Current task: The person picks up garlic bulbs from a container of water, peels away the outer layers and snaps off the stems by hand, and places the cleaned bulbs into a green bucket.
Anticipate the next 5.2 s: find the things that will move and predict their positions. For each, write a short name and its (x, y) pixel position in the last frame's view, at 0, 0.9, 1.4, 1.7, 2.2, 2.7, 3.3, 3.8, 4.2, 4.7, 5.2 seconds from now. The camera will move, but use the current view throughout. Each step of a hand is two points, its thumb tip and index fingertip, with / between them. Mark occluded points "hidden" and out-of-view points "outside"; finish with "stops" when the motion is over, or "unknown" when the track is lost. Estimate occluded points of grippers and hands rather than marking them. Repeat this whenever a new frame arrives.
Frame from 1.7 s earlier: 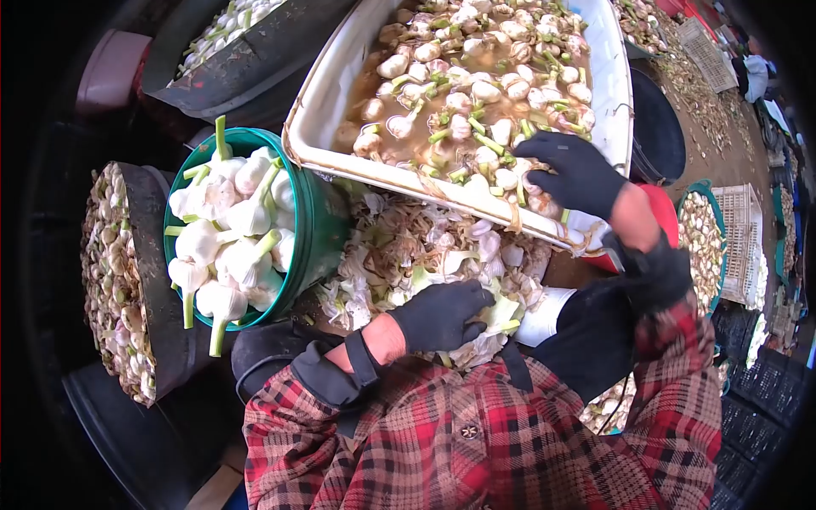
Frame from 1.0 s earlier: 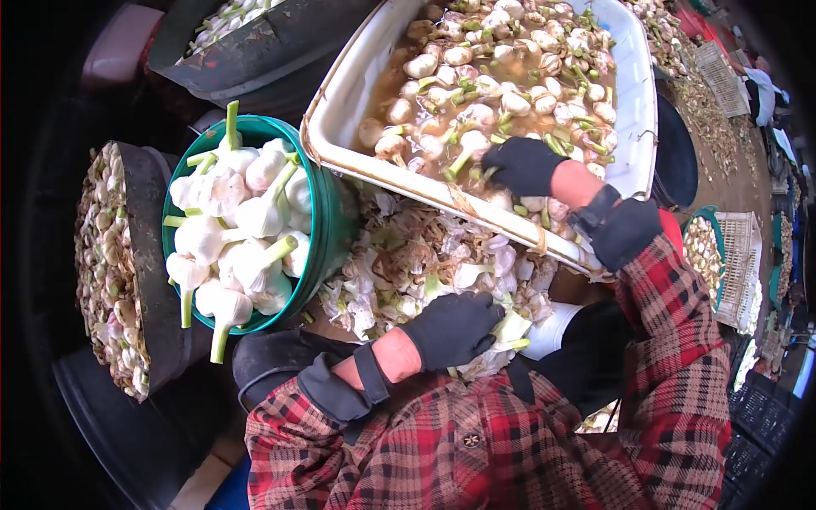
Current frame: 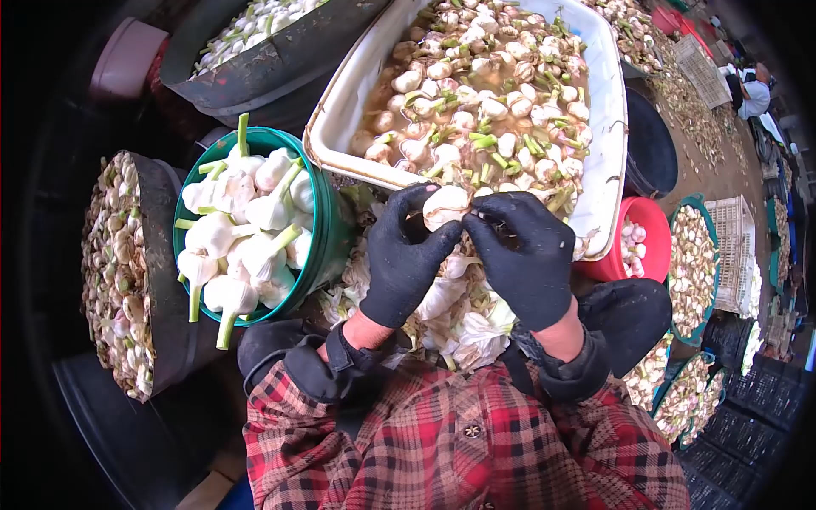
small garlic bulb with pale stem: (446, 208) (463, 233) (473, 231) (468, 237) (474, 255) (473, 260) (471, 279) (421, 249) (422, 252) (424, 257) (428, 269)
large garlic bulb with green stem: hidden hidden hidden hidden hidden hidden hidden hidden hidden (461, 178) (435, 207)
left hand: (456, 228)/(440, 189) (464, 249)/(458, 210) (464, 238)/(466, 204) (476, 251)/(473, 216) (474, 278)/(472, 230) (481, 283)/(479, 239) (462, 279)/(482, 258) (432, 238)/(441, 214) (462, 275)/(469, 258) (424, 198)/(460, 190) (450, 228)/(419, 182)
right hand: (478, 223)/(483, 206) (507, 222)/(515, 219) (517, 235)/(512, 218) (496, 244)/(498, 235) (495, 249)/(496, 240) (491, 243)/(494, 245) (498, 268)/(499, 258) (479, 302)/(476, 287) (490, 150)/(487, 144) (503, 185)/(499, 164) (470, 209)/(470, 196)

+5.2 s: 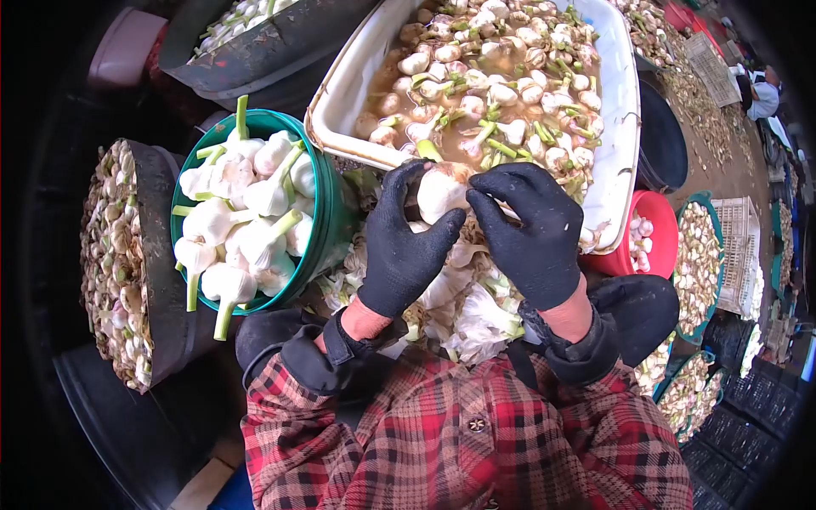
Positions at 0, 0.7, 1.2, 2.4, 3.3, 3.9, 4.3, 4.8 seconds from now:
small garlic bulb with pale stem: (435, 259) (442, 278) (446, 272) hidden (415, 258) (430, 265) (439, 270) (450, 275)
large garlic bulb with green stem: (444, 194) (472, 227) (475, 223) (477, 245) (436, 205) (672, 150) hidden hidden
garlic bulb with short stem: hidden hidden hidden hidden hidden hidden (559, 158) (475, 206)
left hand: (458, 216)/(427, 166) (472, 248)/(475, 186) (472, 232)/(473, 188) (487, 260)/(480, 226) (427, 216)/(438, 173) (493, 279)/(494, 257) (500, 290)/(500, 266) (466, 235)/(478, 200)
right hand: (482, 197)/(483, 183) (555, 200)/(555, 198) (510, 232)/(512, 214) (504, 233)/(508, 238) (490, 304)/(489, 287) (680, 169)/(690, 161) (560, 162)/(566, 151) (526, 217)/(521, 196)

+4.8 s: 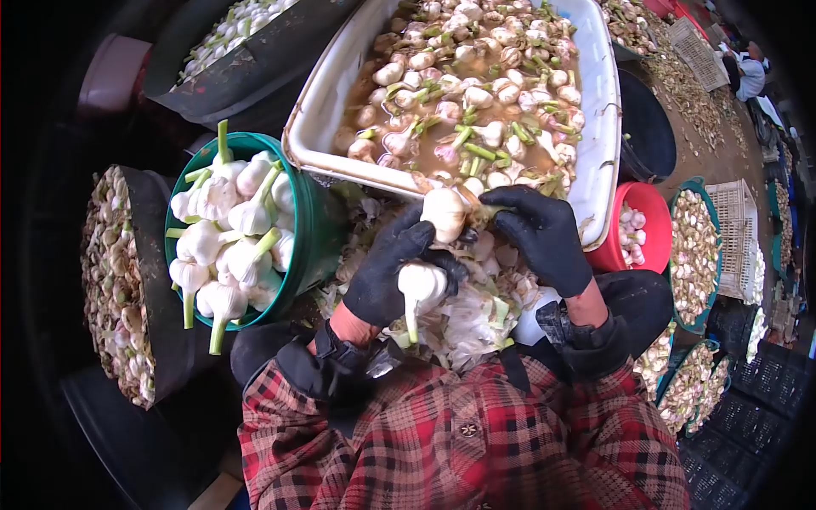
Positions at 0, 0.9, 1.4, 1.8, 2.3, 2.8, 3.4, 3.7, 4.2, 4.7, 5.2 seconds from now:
small garlic bulb with pale stem: (422, 283) (420, 286) (419, 287) (431, 301) hidden hidden hidden hidden hidden hidden hidden
garlic bulb with short stem: (444, 213) (444, 234) (452, 237) (451, 243) (460, 266) (453, 258) (397, 228) outside hidden hidden hidden
garlic bulb with green stem: hidden hidden hidden hidden hidden hidden hidden hidden hidden (425, 183) (428, 200)
left hand: (433, 243)/(447, 207) (448, 251)/(442, 207) (442, 245)/(453, 205) (461, 262)/(457, 220) (466, 293)/(473, 233) (468, 271)/(461, 240) (376, 230)/(410, 212) outside (480, 302)/(472, 278) (418, 199)/(406, 174) (430, 214)/(415, 187)
right hand: (497, 220)/(490, 200) (469, 241)/(478, 237) (507, 239)/(504, 217) (481, 253)/(482, 244) (482, 252)/(486, 246) (477, 252)/(477, 251) (499, 288)/(501, 283) (491, 308)/(488, 277) (447, 135)/(443, 113) (441, 172)/(427, 192) (453, 206)/(457, 206)

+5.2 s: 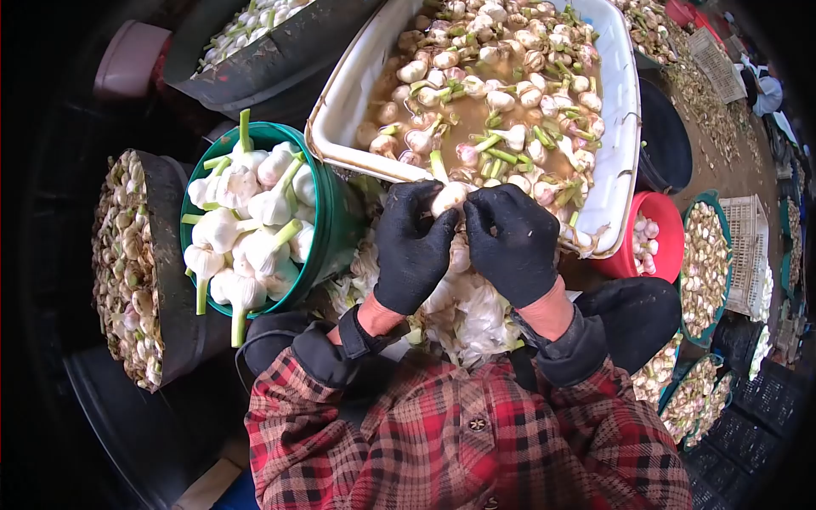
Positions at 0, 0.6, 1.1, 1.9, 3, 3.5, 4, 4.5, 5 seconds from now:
garlic bulb with green stem: (451, 200) (453, 203) (450, 208) (470, 222) (468, 241) (477, 237) (441, 249) (421, 246) (426, 246)
left hand: (452, 214)/(439, 186) (450, 213)/(441, 183) (449, 222)/(440, 197) (456, 218)/(465, 193) (476, 252)/(466, 216) (460, 255)/(486, 199) (418, 214)/(420, 214) (415, 201)/(425, 189) (418, 198)/(425, 183)
right hand: (476, 207)/(479, 208) (494, 209)/(501, 200) (478, 214)/(481, 211) (509, 218)/(503, 202) (486, 238)/(489, 231) (501, 224)/(500, 226) (470, 280)/(475, 274) (452, 208)/(437, 166) (583, 264)/(580, 253)

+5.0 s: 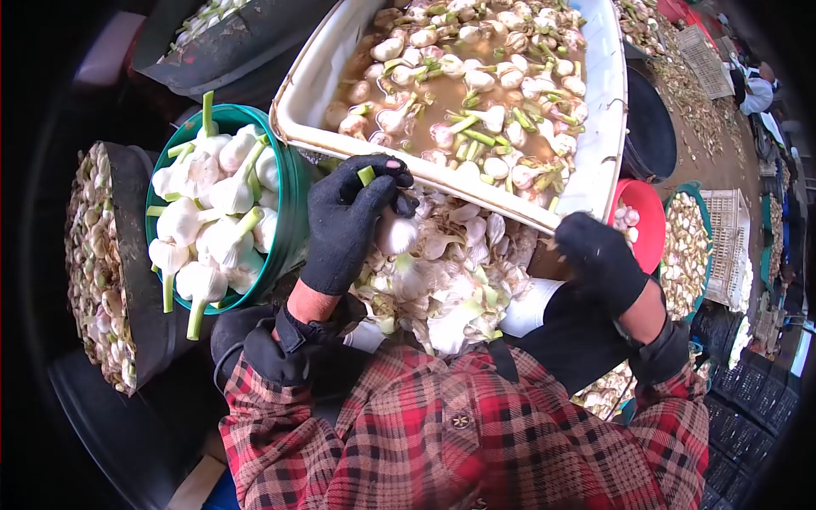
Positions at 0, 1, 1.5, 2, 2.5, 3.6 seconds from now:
garlic bulb with green stem: (396, 233) (406, 276) (406, 276) (406, 275) (405, 275) hidden
pinkish white garlic bulb: hidden (451, 145) (402, 180) (422, 191) (434, 200) (443, 223)
left hand: (388, 180)/(396, 165) (416, 210)/(416, 166) (417, 193)/(397, 154) (424, 207)/(410, 167) (422, 210)/(431, 168) (451, 248)/(450, 185)
right hand: (566, 252)/(563, 241) (483, 149)/(471, 134) (439, 188)/(438, 171) (456, 191)/(463, 191) (473, 205)/(467, 180) (466, 223)/(473, 212)

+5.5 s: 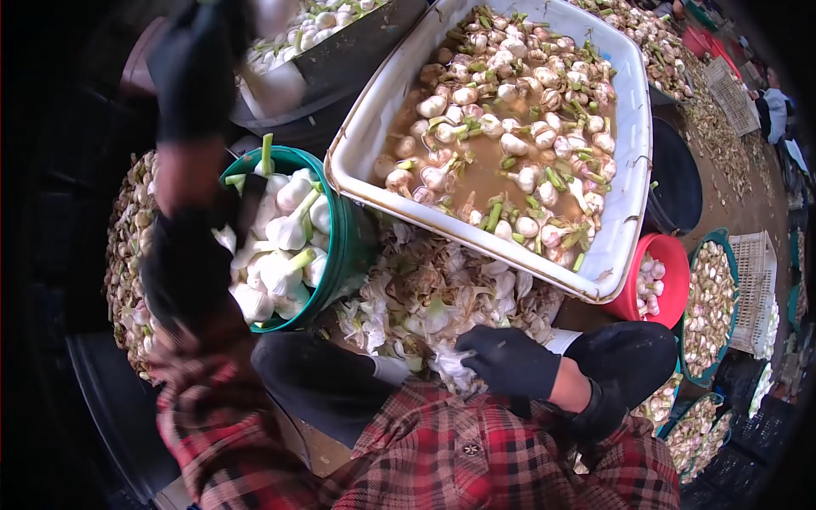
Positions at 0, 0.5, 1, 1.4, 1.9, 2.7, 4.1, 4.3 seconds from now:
peeled garlic bulb with long stem: (251, 302) (251, 302) (251, 302) (251, 302) (251, 302) (204, 230) (236, 166) (236, 166)
left hand: (258, 12)/(251, 10) (423, 187)/(414, 166) (468, 296)/(466, 288) (476, 320)/(473, 308) (474, 344)/(463, 333) (485, 350)/(496, 337) (452, 352)/(453, 346) (454, 340)/(459, 329)
right hand: (470, 362)/(466, 348) (479, 225)/(475, 215) (451, 199)/(440, 174) (433, 129)/(434, 115) (304, 202)/(292, 189) (192, 248)/(180, 234) (425, 144)/(430, 133) (406, 128)/(411, 105)

